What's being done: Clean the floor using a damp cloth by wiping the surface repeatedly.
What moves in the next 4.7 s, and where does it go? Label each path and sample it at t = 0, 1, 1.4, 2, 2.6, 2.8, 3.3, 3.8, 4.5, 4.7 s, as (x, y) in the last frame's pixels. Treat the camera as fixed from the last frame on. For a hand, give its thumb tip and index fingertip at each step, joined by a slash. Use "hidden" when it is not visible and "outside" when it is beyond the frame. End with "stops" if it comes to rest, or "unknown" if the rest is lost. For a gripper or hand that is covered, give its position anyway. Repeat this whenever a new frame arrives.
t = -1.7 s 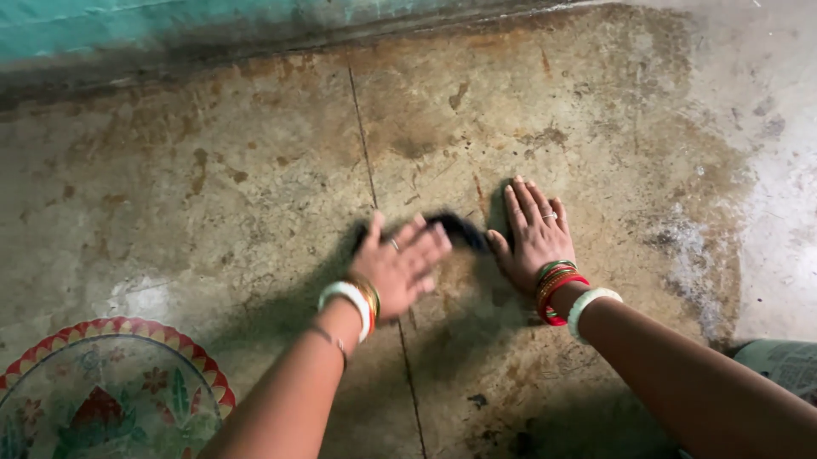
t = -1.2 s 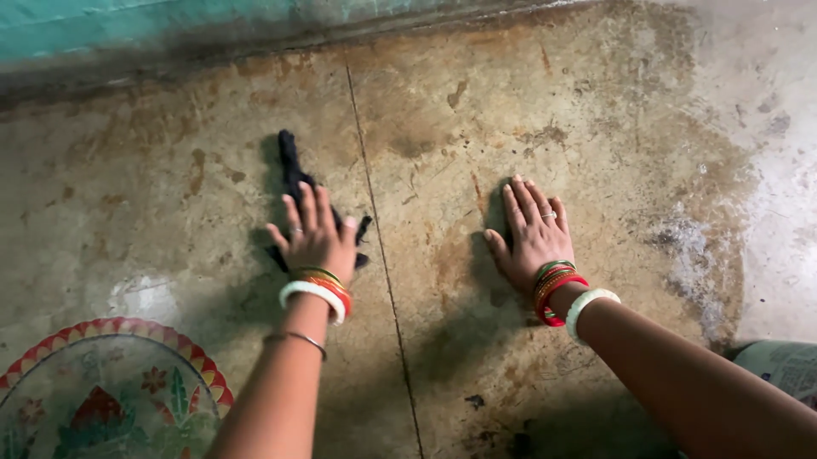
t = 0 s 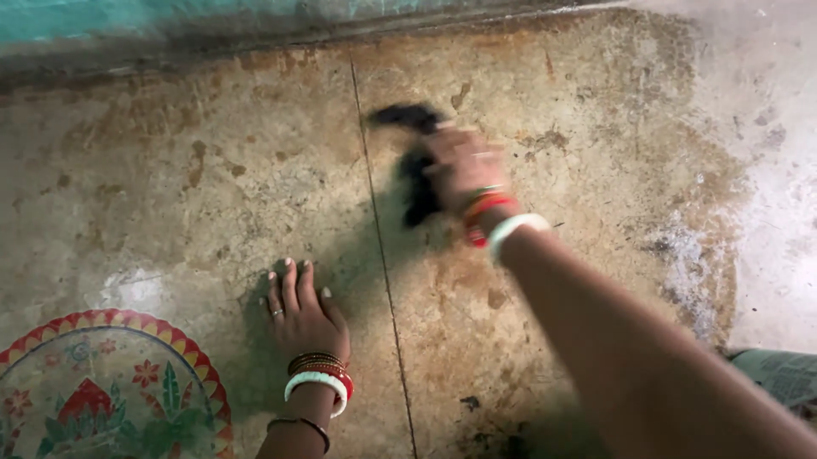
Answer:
black cleaning cloth: (419, 159) (416, 191) (529, 189) (712, 257) (446, 134) (340, 203) (471, 242) (414, 144) (341, 284) (313, 257)
right hand: (431, 172)/(436, 147) (400, 257)/(411, 217) (515, 232)/(536, 204) (664, 259)/(713, 269) (446, 199)/(444, 153) (363, 273)/(344, 225) (489, 300)/(484, 256) (417, 208)/(418, 161) (410, 325)/(392, 292) (336, 335)/(314, 285)

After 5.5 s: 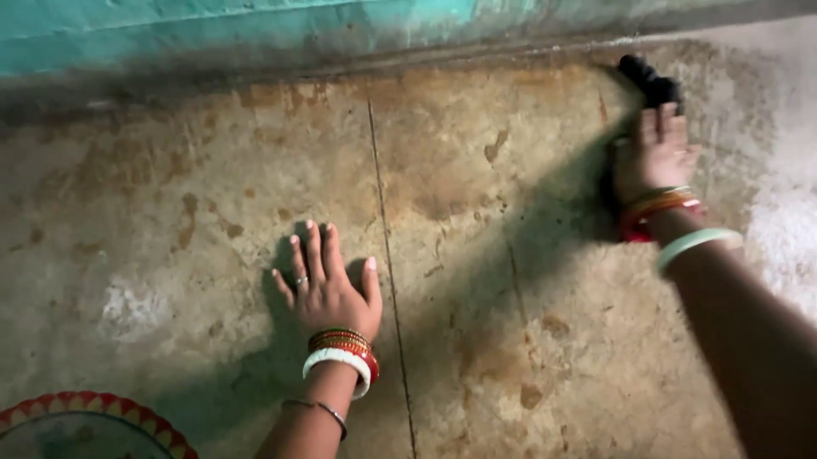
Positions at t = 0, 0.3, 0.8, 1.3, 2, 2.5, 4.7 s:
black cleaning cloth: (657, 96) (392, 114) (362, 98) (645, 60) (724, 160) (425, 149) hidden
left hand: (368, 264)/(326, 226) (374, 273)/(331, 237) (375, 275)/(330, 237) (369, 273)/(326, 238) (366, 270)/(322, 233) (363, 273)/(320, 236) (363, 279)/(320, 244)
right hand: (613, 152)/(640, 111) (382, 191)/(384, 141) (388, 152)/(377, 111) (644, 109)/(658, 71) (663, 207)/(710, 178) (460, 209)/(447, 158) unknown

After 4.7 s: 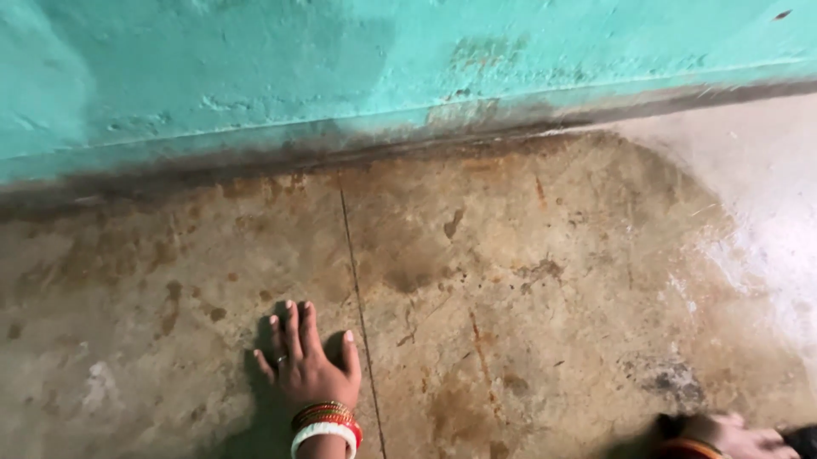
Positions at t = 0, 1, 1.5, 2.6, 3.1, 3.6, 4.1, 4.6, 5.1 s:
black cleaning cloth: hidden (613, 164) (476, 141) outside outside (542, 393) (706, 265) (308, 366) (595, 312)
left hand: (346, 333)/(304, 302) (347, 330)/(305, 299) (350, 332)/(305, 301) outside/(350, 455) outside outside/(252, 456) outside/(259, 452) outside/(257, 453) outside/(253, 456)

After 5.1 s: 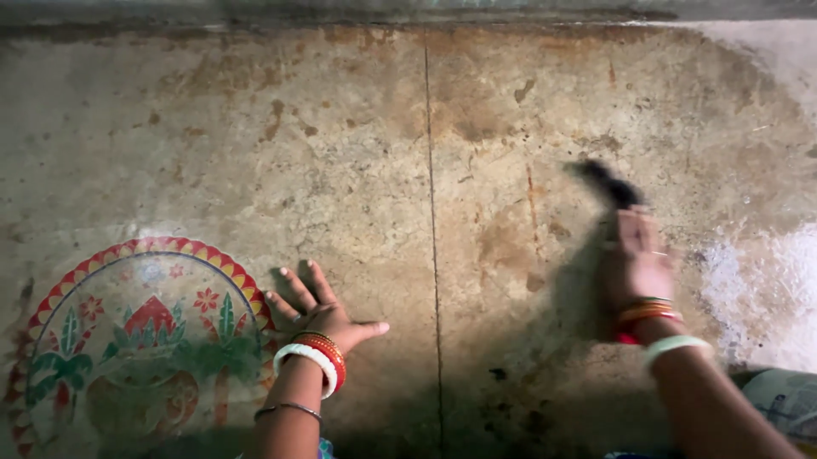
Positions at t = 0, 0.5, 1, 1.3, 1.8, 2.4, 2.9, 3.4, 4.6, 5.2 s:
black cleaning cloth: (617, 191) (501, 226) (442, 290) (442, 290) (455, 271) (311, 167) (385, 163) (518, 345) (477, 211) (464, 196)
left hand: (389, 328)/(307, 259) (385, 325)/(303, 258) (384, 325)/(301, 259) (403, 302)/(335, 254) (522, 333)/(482, 283) (325, 205)/(280, 171) (420, 225)/(396, 184) (470, 407)/(500, 361) (497, 266)/(471, 230) (454, 226)/(440, 198)
right hand: (612, 250)/(625, 214) (463, 285)/(490, 243) (548, 288)/(568, 255) (546, 288)/(565, 256) (546, 287)/(565, 255) (547, 290)/(566, 259) stops

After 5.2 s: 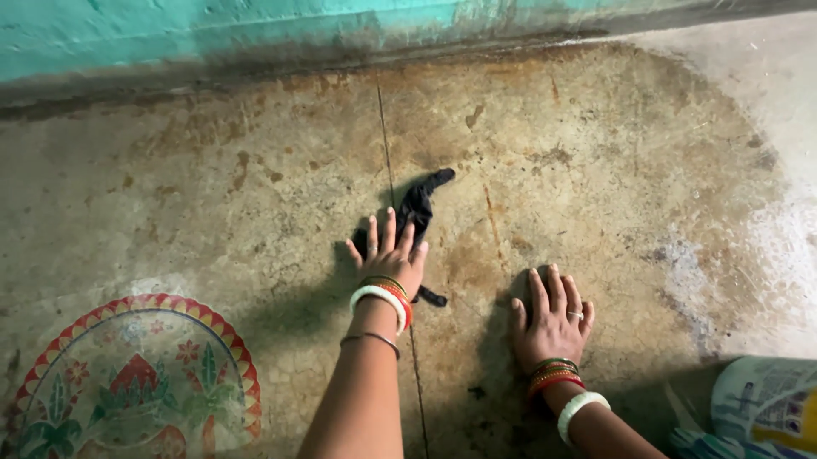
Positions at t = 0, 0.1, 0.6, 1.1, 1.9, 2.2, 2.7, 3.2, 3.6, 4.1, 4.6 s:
black cleaning cloth: (412, 217) (400, 229) (400, 229) (395, 190) (650, 178) (392, 164) (513, 202) (500, 244) (464, 271) (571, 161) (325, 226)
left hand: (423, 246)/(408, 220) (420, 253)/(398, 222) (406, 337)/(362, 296) (411, 338)/(368, 295) (411, 334)/(368, 292) (399, 335)/(360, 296) (389, 338)/(356, 302) (388, 337)/(355, 301) (388, 336)/(357, 297) (400, 332)/(367, 297) (398, 334)/(367, 300)
right hand: (516, 302)/(535, 271) (514, 303)/(534, 271) (513, 296)/(533, 267) (399, 257)/(387, 206) (603, 209)/(628, 185) (397, 232)/(392, 196) (543, 270)/(530, 223) (528, 303)/(506, 265) (506, 323)/(492, 284) (541, 207)/(556, 172) (378, 262)/(348, 233)

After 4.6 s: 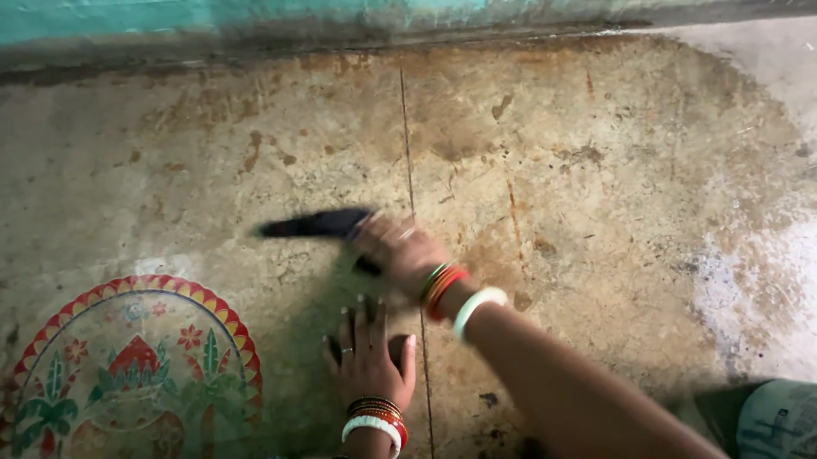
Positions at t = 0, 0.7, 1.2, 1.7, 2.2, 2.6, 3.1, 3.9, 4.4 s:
black cleaning cloth: (340, 226) (597, 157) (360, 189) (720, 170) (487, 224) (465, 314) (523, 299) (468, 432) (502, 403)
left hand: (409, 339)/(378, 302) (411, 337)/(377, 298) (412, 339)/(379, 302) (412, 337)/(379, 300) (412, 337)/(380, 297) (414, 341)/(383, 297) (421, 362)/(384, 303) (425, 396)/(406, 326) (426, 418)/(409, 343)
right hand: (391, 261)/(361, 230) (578, 211)/(576, 179) (397, 232)/(381, 195) (688, 223)/(709, 186) (477, 293)/(472, 246) (482, 389)/(463, 342) (529, 372)/(532, 310) outside outside/(509, 418)

